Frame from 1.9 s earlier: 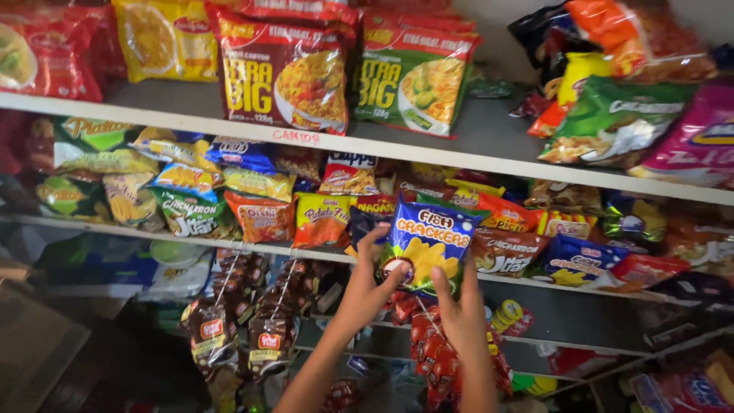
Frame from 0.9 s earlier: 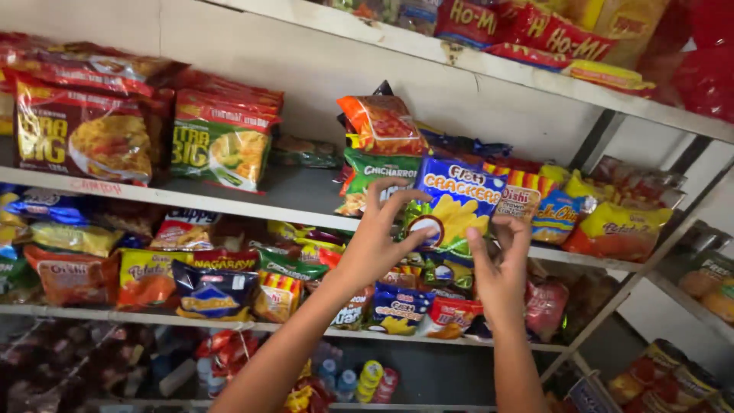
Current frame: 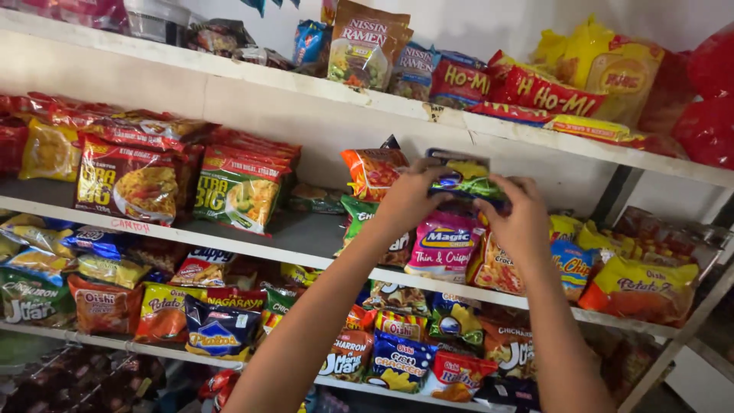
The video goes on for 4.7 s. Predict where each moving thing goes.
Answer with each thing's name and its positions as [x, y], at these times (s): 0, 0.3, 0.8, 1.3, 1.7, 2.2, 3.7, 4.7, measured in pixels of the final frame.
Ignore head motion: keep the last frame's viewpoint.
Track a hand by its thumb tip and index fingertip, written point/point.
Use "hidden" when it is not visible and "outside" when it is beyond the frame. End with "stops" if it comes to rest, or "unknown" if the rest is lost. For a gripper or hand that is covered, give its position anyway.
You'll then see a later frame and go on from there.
blue Fish Crackers bag: [466, 184] [459, 190] [451, 176] [451, 176] [451, 176] hidden hidden hidden
red-yellow striped Oishi Prawn Crackers bag: [273, 326] [273, 326] [273, 326] [273, 326] [273, 326] [273, 326] [273, 326] [274, 308]
dark blue Piattos cheese bag: [220, 330] [220, 330] [220, 330] [220, 330] [220, 330] [220, 330] [230, 282] [200, 279]
left hand: [450, 198]/[449, 171] [441, 200]/[444, 190] [433, 232]/[437, 205] [351, 272]/[355, 238] [267, 259]/[272, 227] [122, 253]/[134, 220] [204, 299]/[214, 271] [197, 289]/[207, 269]
right hand: [476, 202]/[494, 174] [472, 210]/[477, 200] [448, 243]/[452, 216] [367, 277]/[366, 248] [284, 266]/[284, 234] [150, 255]/[150, 228] [204, 332]/[216, 287] [250, 295]/[266, 290]

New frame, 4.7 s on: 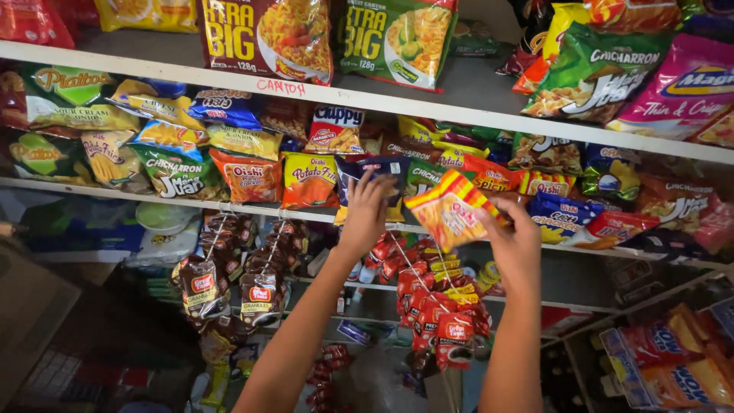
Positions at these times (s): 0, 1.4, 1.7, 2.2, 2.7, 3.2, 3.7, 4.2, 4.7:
red-yellow striped Oishi Prawn Crackers bag: [454, 211] [388, 307] [389, 310] [386, 302] [405, 267] [439, 194] [431, 196] [427, 193] [435, 196]
left hand: [385, 202]/[394, 180] [376, 315]/[362, 295] [374, 315]/[366, 294] [374, 310]/[364, 286] [394, 276]/[381, 250] [404, 215]/[407, 177] [392, 212]/[421, 189] [393, 216]/[411, 200] [396, 214]/[405, 201]
right hand: [479, 211]/[487, 203] [417, 281]/[414, 276] [418, 281]/[421, 270] [414, 283]/[406, 276] [473, 254]/[458, 244] [448, 208]/[462, 193] [443, 212]/[471, 188] [446, 226]/[447, 210] [448, 234]/[452, 212]

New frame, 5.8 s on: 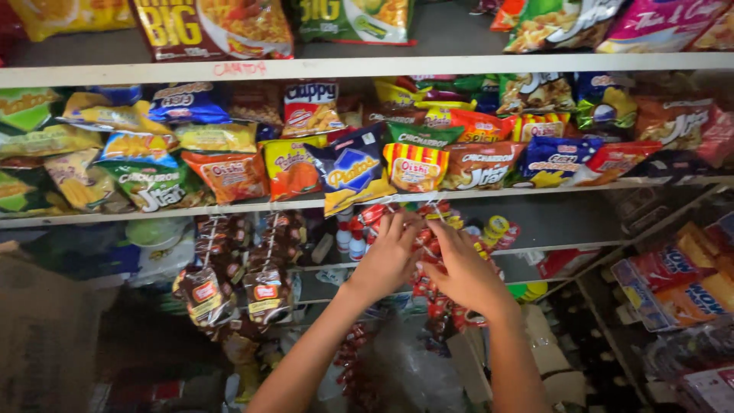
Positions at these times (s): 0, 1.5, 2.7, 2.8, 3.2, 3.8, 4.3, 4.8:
dark blue Piattos cheese bag: [350, 170] [350, 170] [350, 170] [350, 170] [350, 170] [350, 170] [353, 166] [333, 157]
green Mang Juan chicharron bag: [536, 93] [590, 104] [512, 123] [505, 120] [505, 113] [492, 122] stops
left hand: [418, 258]/[423, 224] [562, 115]/[562, 108] [493, 175]/[493, 145] [492, 176]/[492, 146] [492, 170]/[499, 138] [382, 205]/[362, 183] [358, 192]/[323, 178] [340, 188]/[313, 172]
right hand: [421, 265]/[429, 219] [590, 178]/[590, 161] [543, 157]/[553, 128] [542, 151]/[547, 125] [538, 162]/[540, 143] [494, 202]/[486, 187] [437, 249]/[419, 220] [414, 212]/[413, 193]

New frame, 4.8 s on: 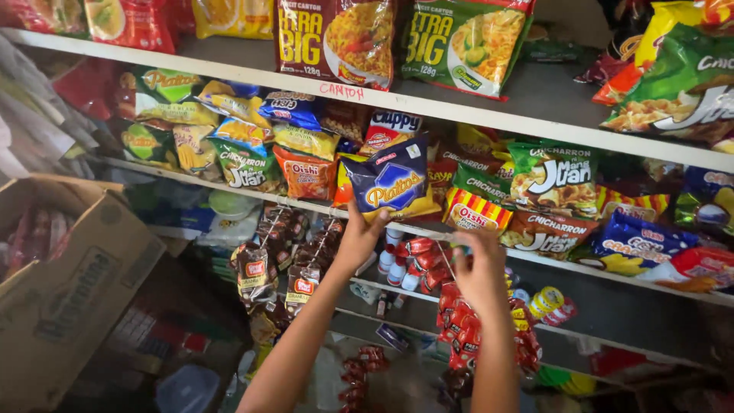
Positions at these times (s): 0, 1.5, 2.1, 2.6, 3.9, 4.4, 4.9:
dark blue Piattos cheese bag: [390, 181] [469, 177] [472, 166] stops
yellow-orange Oishi Potato Fries bag: [346, 181] [346, 181] [346, 181] [361, 190] [364, 207] [374, 253] [343, 271]
blue, white and red Clippy bag: [391, 130] [391, 130] [379, 146] [394, 147] stops
left hand: [386, 212]/[367, 192] [443, 192]/[424, 165] [377, 191]/[375, 186] [333, 208]/[332, 180] [337, 232]/[324, 188] [353, 286]/[344, 247] [317, 299]/[315, 262]
right hand: [452, 252]/[455, 234] [502, 208]/[504, 203] [445, 204]/[440, 189] [369, 206]/[376, 163] [372, 221]/[369, 209] [388, 274]/[392, 257] [365, 284]/[360, 286]

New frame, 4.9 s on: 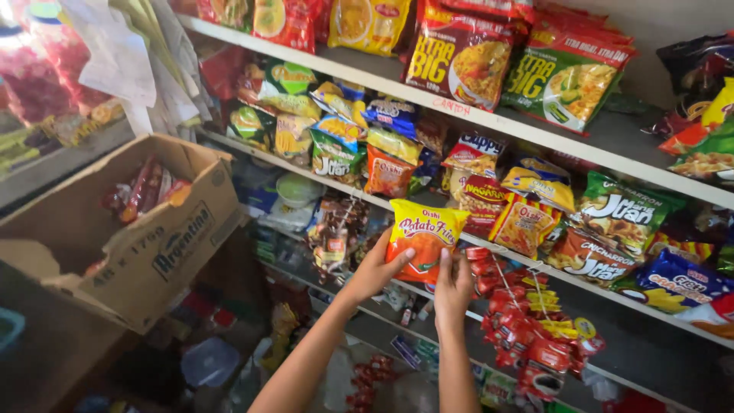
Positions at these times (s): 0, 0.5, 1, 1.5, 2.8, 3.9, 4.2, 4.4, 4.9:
red-yellow striped Oishi Prawn Crackers bag: [524, 225] [524, 225] [524, 225] [524, 225] [524, 225] [524, 225] [504, 212] [526, 219] [540, 187]
yellow-orange Oishi Potato Fries bag: [423, 241] [309, 212] [152, 197] stops
left hand: [412, 252]/[407, 226] [260, 218]/[239, 184] [109, 199]/[64, 176] [165, 193]/[157, 173] [525, 211]/[535, 175] [588, 232]/[600, 207] [561, 216]/[563, 194] [522, 218]/[512, 188] [542, 183]/[522, 156]
right hand: [446, 251]/[439, 254] [319, 215]/[317, 227] [129, 189]/[137, 168] [167, 185]/[171, 170] [559, 231]/[567, 196] [622, 247]/[639, 205] [599, 225]/[607, 200] [553, 237]/[545, 228] [566, 213]/[569, 190]

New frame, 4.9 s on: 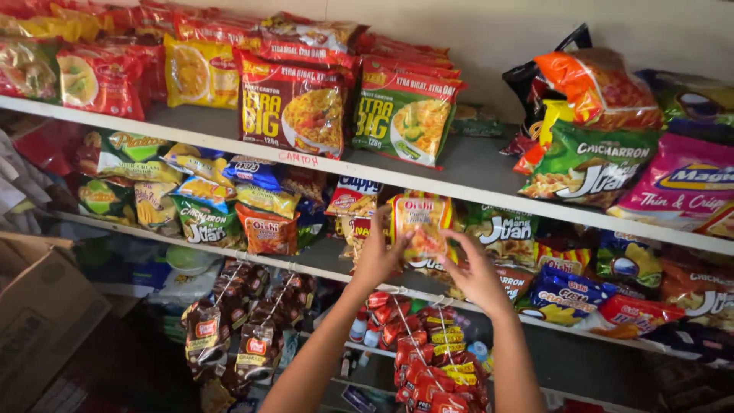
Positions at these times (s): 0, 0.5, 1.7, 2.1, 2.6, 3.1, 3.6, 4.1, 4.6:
red-yellow striped Oishi Prawn Crackers bag: [421, 228] [424, 257] [414, 262] [426, 256] [412, 257] stops
dark blue Piattos cheese bag: [424, 211] [424, 211] [423, 209] [421, 214] [413, 219] [348, 227] [309, 230] [301, 233] [296, 232]
left hand: [411, 232]/[390, 205] [412, 272]/[396, 242] [401, 217]/[403, 209] [398, 237]/[401, 229] [382, 245]/[381, 240] [322, 255]/[321, 251] [288, 257]/[298, 247] [285, 254]/[290, 245] [288, 262]/[288, 254]
right hand: [437, 260]/[438, 235] [432, 288]/[434, 269] [434, 273]/[432, 249] [425, 295]/[399, 277] [424, 274]/[412, 260] [375, 253]/[387, 241] [335, 255]/[348, 251] [325, 261]/[338, 254] [319, 272]/[311, 259]

